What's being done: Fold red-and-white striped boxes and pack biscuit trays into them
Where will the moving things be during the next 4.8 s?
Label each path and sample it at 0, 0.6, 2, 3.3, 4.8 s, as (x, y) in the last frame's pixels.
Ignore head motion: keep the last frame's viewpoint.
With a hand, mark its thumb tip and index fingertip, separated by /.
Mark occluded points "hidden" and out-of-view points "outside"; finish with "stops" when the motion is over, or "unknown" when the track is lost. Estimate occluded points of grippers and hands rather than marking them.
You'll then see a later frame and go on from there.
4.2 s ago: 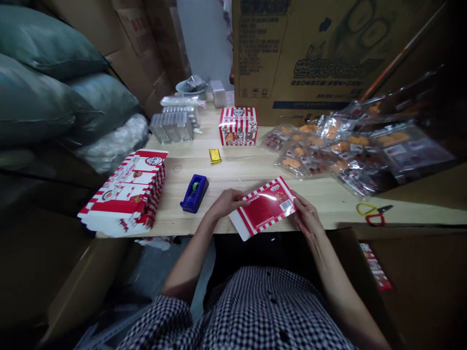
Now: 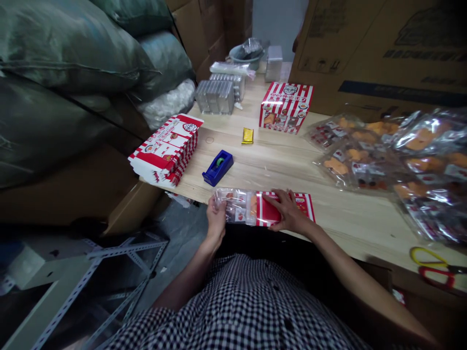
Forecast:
red-and-white striped box: (283, 210) (281, 209) (293, 193) (288, 188) (269, 258)
clear-wrapped biscuit tray: (237, 207) hidden (297, 189) (290, 182) hidden
right hand: (271, 228)/(264, 196) (266, 224)/(262, 196) (319, 192)/(312, 183) (319, 180)/(312, 170) (298, 220)/(295, 212)

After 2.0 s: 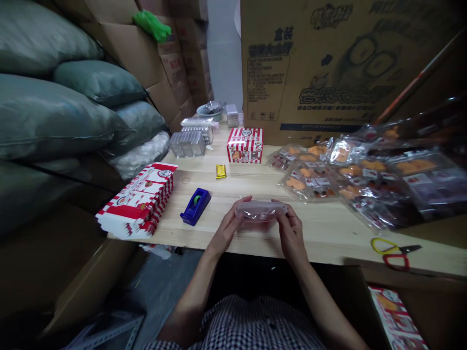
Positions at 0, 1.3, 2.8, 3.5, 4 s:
red-and-white striped box: (259, 215) (255, 212) (256, 287) (256, 282) (255, 280)
left hand: (247, 213)/(251, 199) (242, 204)/(242, 199) (245, 240)/(246, 233) (245, 238)/(250, 233) (247, 234)/(253, 228)
right hand: (279, 209)/(274, 203) (277, 200)/(271, 192) (273, 239)/(269, 232) (271, 239)/(267, 235) (265, 230)/(263, 231)

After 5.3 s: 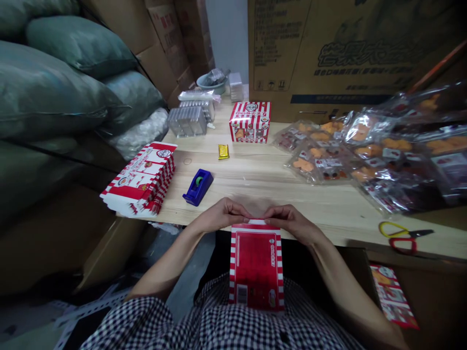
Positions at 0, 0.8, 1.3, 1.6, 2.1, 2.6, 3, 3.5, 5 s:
red-and-white striped box: (257, 265) (257, 266) (257, 261) (256, 260) (253, 264) (255, 261) (258, 263) (256, 242) (251, 211)
left hand: (251, 222)/(255, 222) (247, 231)/(252, 223) (248, 223)/(251, 223) (246, 220)/(247, 223) (267, 222)/(268, 220) (264, 220)/(263, 222) (253, 229)/(260, 220) (242, 210)/(247, 199) (211, 208)/(212, 206)
right hand: (265, 223)/(264, 222) (277, 230)/(266, 217) (267, 220)/(262, 217) (277, 226)/(269, 212) (273, 229)/(265, 212) (274, 227)/(264, 211) (281, 228)/(272, 218) (268, 217)/(262, 207) (261, 216)/(258, 209)

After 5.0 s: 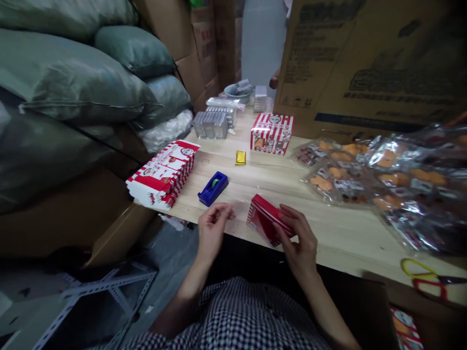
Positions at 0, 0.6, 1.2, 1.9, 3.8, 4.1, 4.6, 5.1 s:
red-and-white striped box: (269, 220) (269, 221) (282, 226) outside hidden hidden hidden hidden
red-and-white striped box: (163, 168) (163, 168) (163, 168) hidden (254, 202) (273, 233) (286, 235) (283, 237)
left hand: (229, 210)/(230, 208) (268, 217)/(249, 196) (262, 226)/(267, 215) (298, 243)/(313, 230) (227, 214)/(230, 203) (258, 226)/(252, 205) (285, 234)/(278, 217) (272, 225)/(274, 218)
right hand: (279, 227)/(277, 220) (277, 230)/(274, 214) (304, 238)/(327, 211) outside unknown

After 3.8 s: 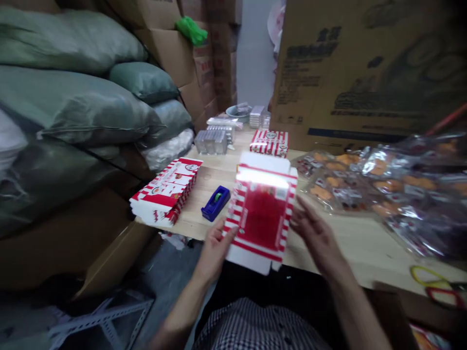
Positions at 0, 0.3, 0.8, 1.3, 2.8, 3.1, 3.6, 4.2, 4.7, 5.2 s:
red-and-white striped box: (260, 214) (281, 245) (293, 246) (291, 248) (276, 273) (277, 270) (276, 274) (278, 279) stops
left hand: (236, 227)/(237, 216) (266, 238)/(257, 218) (293, 245)/(284, 228) (279, 237)/(280, 230) (261, 229)/(260, 234) (261, 223)/(260, 228) (260, 229)/(254, 217) (258, 238)/(259, 236) (273, 243)/(270, 238) (274, 240)/(280, 235)

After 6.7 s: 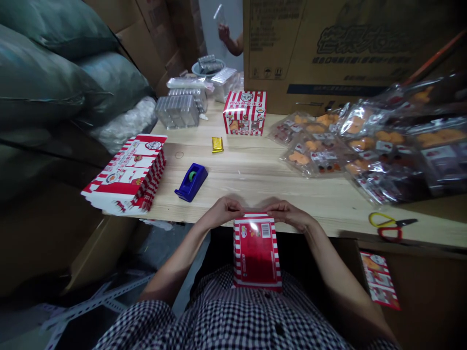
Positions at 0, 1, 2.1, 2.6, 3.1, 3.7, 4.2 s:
red-and-white striped box: (257, 253) (257, 251) (257, 253) (260, 249) (255, 229) (259, 225) (251, 243)
left hand: (247, 215)/(247, 217) (243, 219)/(245, 211) (236, 213)/(242, 212) (242, 221)/(243, 209) (245, 188)/(249, 179) (244, 223)/(247, 207) (238, 210)/(237, 191)
right hand: (268, 214)/(263, 213) (274, 219)/(272, 217) (269, 217)/(262, 211) (268, 211)/(264, 209) (273, 204)/(274, 184) (275, 197)/(279, 188) (263, 211)/(267, 202)

